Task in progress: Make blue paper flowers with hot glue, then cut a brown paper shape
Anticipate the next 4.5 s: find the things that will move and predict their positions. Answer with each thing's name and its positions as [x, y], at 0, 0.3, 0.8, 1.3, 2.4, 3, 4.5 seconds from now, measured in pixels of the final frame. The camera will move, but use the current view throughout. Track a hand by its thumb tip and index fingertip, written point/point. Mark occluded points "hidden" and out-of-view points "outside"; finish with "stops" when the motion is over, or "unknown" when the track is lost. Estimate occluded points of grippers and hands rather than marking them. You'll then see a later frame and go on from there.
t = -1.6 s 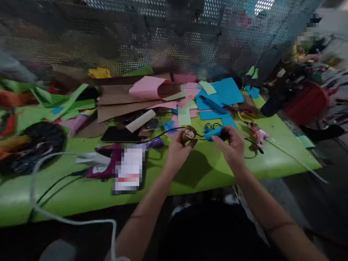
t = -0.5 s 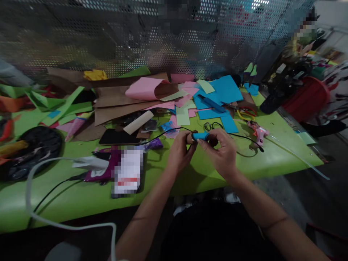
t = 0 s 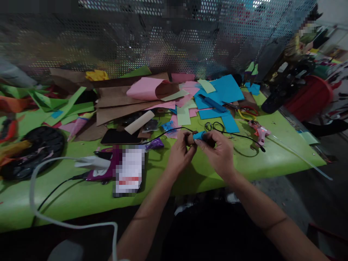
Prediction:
blue paper flower piece: [198, 136] [198, 135] [194, 138] [196, 137] [191, 142] [189, 140] [191, 142]
right hand: [197, 140]/[201, 143] [197, 139]/[200, 144] [197, 144]/[196, 148] [198, 145]/[191, 128] [196, 145]/[188, 141] [196, 148]/[187, 132] [199, 140]/[200, 143]

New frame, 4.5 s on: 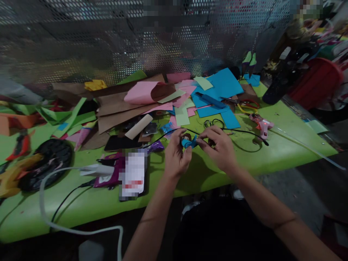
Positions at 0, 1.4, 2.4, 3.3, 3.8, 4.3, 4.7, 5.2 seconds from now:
blue paper flower piece: [189, 143] [193, 145] [191, 147] [194, 147] [195, 148] stops
left hand: [191, 145]/[187, 131] [198, 149]/[192, 133] [197, 148]/[190, 136] [200, 150]/[192, 138] [200, 150]/[193, 141] [201, 151]/[194, 141] stops

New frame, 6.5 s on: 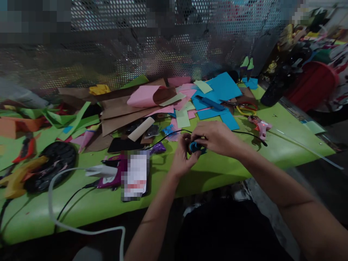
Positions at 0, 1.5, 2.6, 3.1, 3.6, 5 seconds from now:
blue paper flower piece: [195, 146] [191, 142] [190, 138] [190, 141] [193, 141] [192, 143]
left hand: [201, 150]/[191, 138] [193, 143]/[190, 144] [193, 145]/[188, 137] [184, 142]/[188, 138] unknown
right hand: [194, 140]/[192, 142] [195, 141]/[197, 142] [201, 144]/[199, 142] [201, 143]/[197, 147] [202, 144]/[200, 149] [202, 144]/[198, 144]

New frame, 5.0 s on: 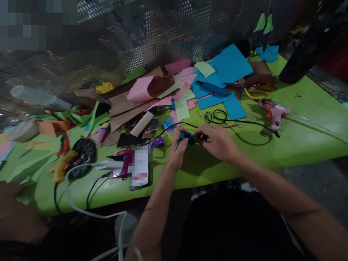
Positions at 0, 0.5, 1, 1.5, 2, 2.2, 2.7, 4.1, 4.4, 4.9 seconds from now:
blue paper flower piece: [187, 138] [187, 138] [186, 140] [187, 141] [190, 144] [193, 146] [195, 147] [187, 139] [183, 138] [186, 140]
left hand: [187, 138]/[187, 135] [185, 140]/[187, 135] [184, 143]/[187, 135] [187, 145]/[189, 135] [195, 148]/[191, 136] [201, 151]/[193, 135] [202, 153]/[195, 130] [186, 142]/[188, 127] [181, 138]/[185, 126] [185, 143]/[188, 128]
right hand: [199, 138]/[193, 138] [200, 138]/[193, 139] [197, 137]/[194, 137] [196, 138]/[189, 142] [194, 139]/[192, 138] [194, 140]/[191, 140] [194, 141]/[195, 141] [196, 132]/[194, 133] [198, 137]/[189, 137] [198, 136]/[192, 137]

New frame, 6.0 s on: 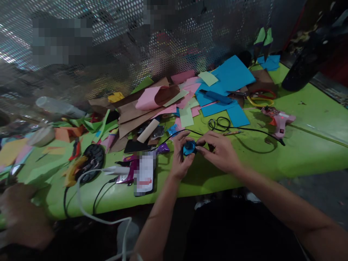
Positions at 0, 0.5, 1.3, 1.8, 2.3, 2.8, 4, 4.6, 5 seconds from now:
blue paper flower piece: [189, 148] [189, 148] [194, 151] [195, 152] [195, 152] [191, 147] [179, 148] stops
left hand: [194, 154]/[188, 135] [190, 154]/[189, 135] [202, 159]/[193, 139] [203, 161]/[195, 140] [203, 160]/[197, 140] [195, 149]/[193, 139] [177, 147]/[183, 137] stops
right hand: [197, 146]/[196, 148] [199, 146]/[198, 148] [201, 146]/[200, 148] [201, 145]/[200, 147] [201, 146]/[200, 147] [200, 144]/[198, 146] [197, 151]/[188, 148] [196, 157]/[188, 156] [198, 156]/[188, 151]

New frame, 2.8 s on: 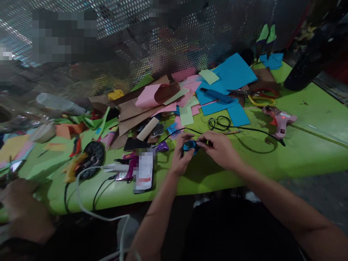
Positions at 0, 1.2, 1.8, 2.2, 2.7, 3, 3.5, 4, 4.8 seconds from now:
blue paper flower piece: [190, 146] [178, 147] [178, 147] [179, 146] [178, 145] [179, 145] [178, 146] [179, 146] [186, 144]
pink hot glue gun: [281, 120] [281, 120] [281, 120] [281, 120] [282, 118] [277, 117] [285, 114] [307, 98] [226, 135]
left hand: [194, 148]/[192, 138] [176, 146]/[182, 136] [177, 148]/[183, 136] [178, 146]/[183, 136] [176, 146]/[183, 134] [177, 145]/[184, 134] [176, 147]/[182, 136] [175, 145]/[184, 135] [184, 142]/[189, 136]
right hand: [199, 143]/[197, 145] [196, 150]/[187, 147] [195, 156]/[186, 155] [197, 155]/[187, 150] [277, 115]/[281, 111] [272, 122]/[284, 125] [282, 120]/[284, 122] [286, 118]/[290, 111] [219, 149]/[223, 147]

